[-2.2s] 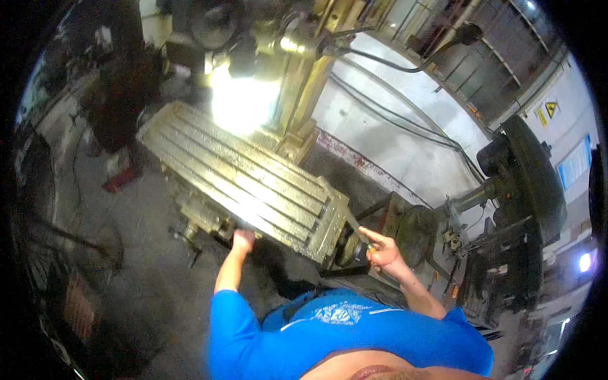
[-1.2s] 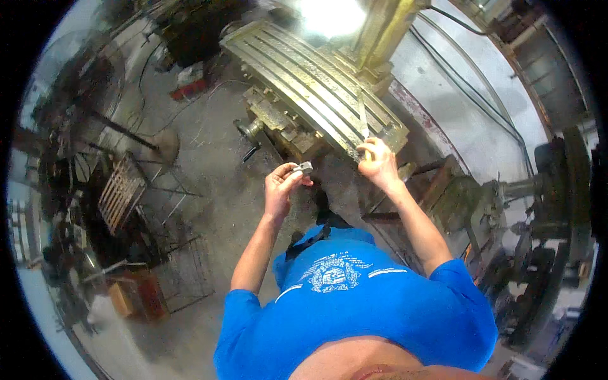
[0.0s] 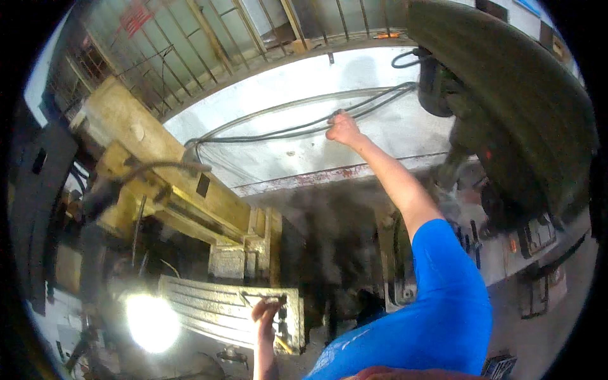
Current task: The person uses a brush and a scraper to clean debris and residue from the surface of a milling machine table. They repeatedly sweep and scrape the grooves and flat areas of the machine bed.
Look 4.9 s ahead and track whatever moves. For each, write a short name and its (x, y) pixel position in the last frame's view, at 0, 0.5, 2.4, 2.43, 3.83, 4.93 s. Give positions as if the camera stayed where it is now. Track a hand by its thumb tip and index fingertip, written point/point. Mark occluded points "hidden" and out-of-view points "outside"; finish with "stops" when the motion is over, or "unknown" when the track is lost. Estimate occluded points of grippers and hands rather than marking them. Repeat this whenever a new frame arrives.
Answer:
flat metal file (scraper) with yellow handle: (267, 324) (267, 324) (267, 324) (267, 324) (263, 322) (251, 325)
small metal block: (335, 116) (343, 88) hidden hidden hidden hidden
left hand: (270, 309)/(267, 301) (249, 322)/(243, 318) (259, 365)/(256, 361) (261, 369)/(258, 365) outside (241, 379)/(242, 375)
right hand: (332, 135)/(330, 126) (340, 103)/(339, 95) (335, 156)/(328, 156) (333, 161)/(325, 162) (293, 343)/(286, 334) (284, 346)/(282, 343)

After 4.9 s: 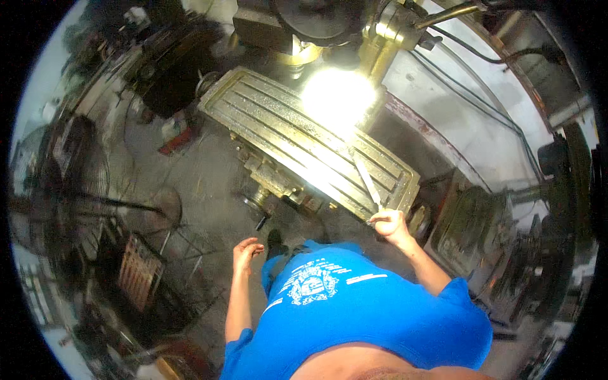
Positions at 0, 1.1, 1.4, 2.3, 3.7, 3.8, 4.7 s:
flat metal file (scraper) with yellow handle: (367, 180) (352, 191) (319, 168) (268, 136) (288, 138) (280, 136) hidden
left hand: (256, 245)/(256, 239) (218, 200)/(222, 197) (195, 178)/(200, 177) (182, 167)/(187, 166) (186, 145)/(191, 145) (188, 144)/(193, 144) (183, 144)/(187, 144)
right hand: (378, 223)/(373, 219) (325, 220)/(330, 224) (295, 201)/(304, 201) (244, 166)/(255, 161) (260, 163)/(274, 160) (254, 162)/(269, 155) (242, 73)/(250, 73)

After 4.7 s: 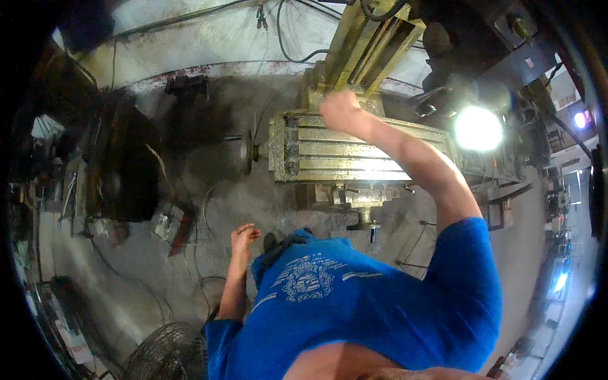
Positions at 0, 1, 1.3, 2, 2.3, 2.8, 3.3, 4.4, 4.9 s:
flat metal file (scraper) with yellow handle: hidden (324, 145) (328, 142) (325, 149) (325, 129) (311, 144) (294, 162) (342, 155) (344, 158)
left hand: (251, 228)/(253, 225) (248, 237)/(250, 233) (251, 245)/(252, 241) (258, 265)/(258, 262) (251, 269)/(252, 266) (251, 273)/(251, 270) (252, 272)/(252, 269) (250, 270)/(249, 266) (248, 270)/(248, 266)
right hand: (329, 118)/(332, 114) (328, 152)/(330, 150) (342, 145)/(340, 140) (339, 155)/(338, 150) (337, 138)/(335, 133) (324, 147)/(320, 145) (307, 155)/(298, 151) (350, 165)/(347, 157) (349, 167)/(345, 159)

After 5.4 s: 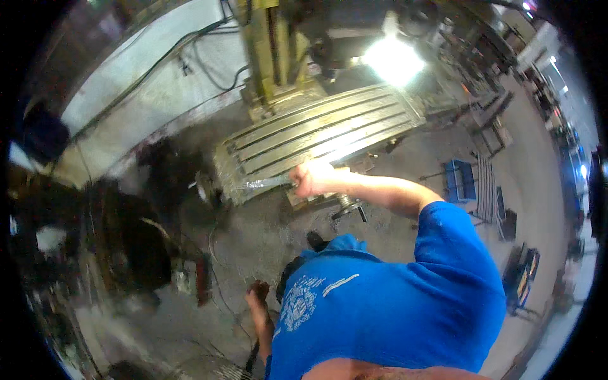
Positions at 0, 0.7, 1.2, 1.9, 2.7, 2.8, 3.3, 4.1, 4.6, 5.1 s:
flat metal file (scraper) with yellow handle: (286, 180) (381, 170) (414, 173) (437, 105) (424, 94) (421, 88) (442, 109) (442, 155) (406, 166) (417, 119)
left hand: (255, 284)/(257, 281) (264, 248)/(264, 246) (300, 214)/(302, 211) (314, 251)/(311, 248) (313, 225)/(310, 222) (311, 223)/(307, 220) (314, 182)/(302, 183) (311, 183)/(305, 183) (311, 182)/(303, 183) (307, 179)/(302, 183)
right hand: (303, 189)/(302, 182) (386, 183)/(385, 184) (423, 188)/(422, 186) (445, 110)/(443, 105) (432, 97)/(431, 96) (429, 98)/(427, 96) (452, 113)/(451, 109) (455, 163)/(456, 162) (424, 172)/(424, 171) (423, 138)/(423, 138)

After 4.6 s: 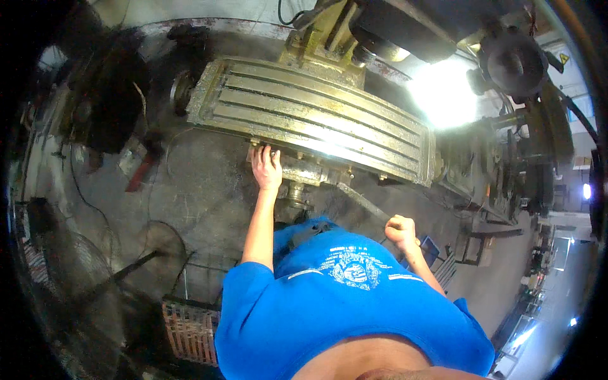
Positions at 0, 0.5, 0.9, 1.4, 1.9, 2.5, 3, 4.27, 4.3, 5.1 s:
flat metal file (scraper) with yellow handle: (376, 211) (424, 178) (402, 177) (371, 176) (376, 162) (371, 161) (375, 169) (399, 183) (400, 184) (404, 188)
left hand: (276, 152)/(268, 147) (274, 147)/(268, 147) (267, 139)/(268, 145) (260, 145)/(259, 145) (253, 144)/(257, 146) (248, 153)/(255, 152) (241, 149)/(244, 148) (319, 175)/(318, 173) (330, 177)/(330, 175) (337, 168)/(338, 174)
right hand: (388, 230)/(389, 230) (414, 201)/(414, 200) (410, 195)/(409, 195) (395, 193)/(396, 191) (400, 172)/(400, 173) (396, 175)/(395, 176) (400, 186)/(399, 186) (415, 204)/(415, 204) stops

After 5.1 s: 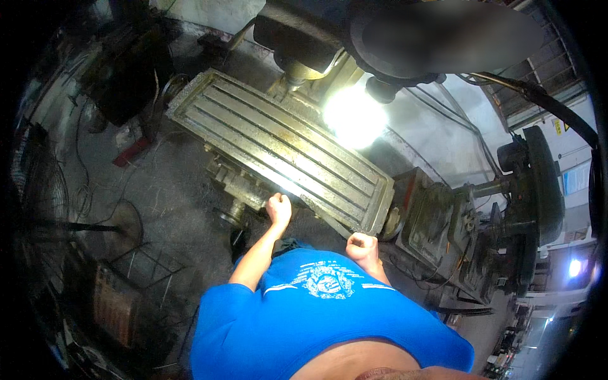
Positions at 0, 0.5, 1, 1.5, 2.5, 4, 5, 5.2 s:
flat metal file (scraper) with yellow handle: (339, 228) (348, 223) (362, 234) (380, 241) (381, 274) (368, 353) (374, 352) (374, 352)
small thin metal pin: hidden (279, 203) (290, 210) (272, 197) hidden hidden hidden (376, 289)
left hand: (283, 196)/(283, 203) (273, 196)/(278, 201) (283, 207)/(302, 212) (268, 197)/(267, 194) (304, 254)/(305, 252) (331, 261)/(332, 257) (368, 261)/(371, 258) (366, 264)/(366, 262)
right hand: (350, 247)/(352, 247) (360, 245)/(360, 245) (371, 254)/(369, 255) (371, 258)/(369, 257) (360, 273)/(358, 269) (360, 343)/(358, 347) (360, 286)/(372, 264) (371, 298)/(372, 293)

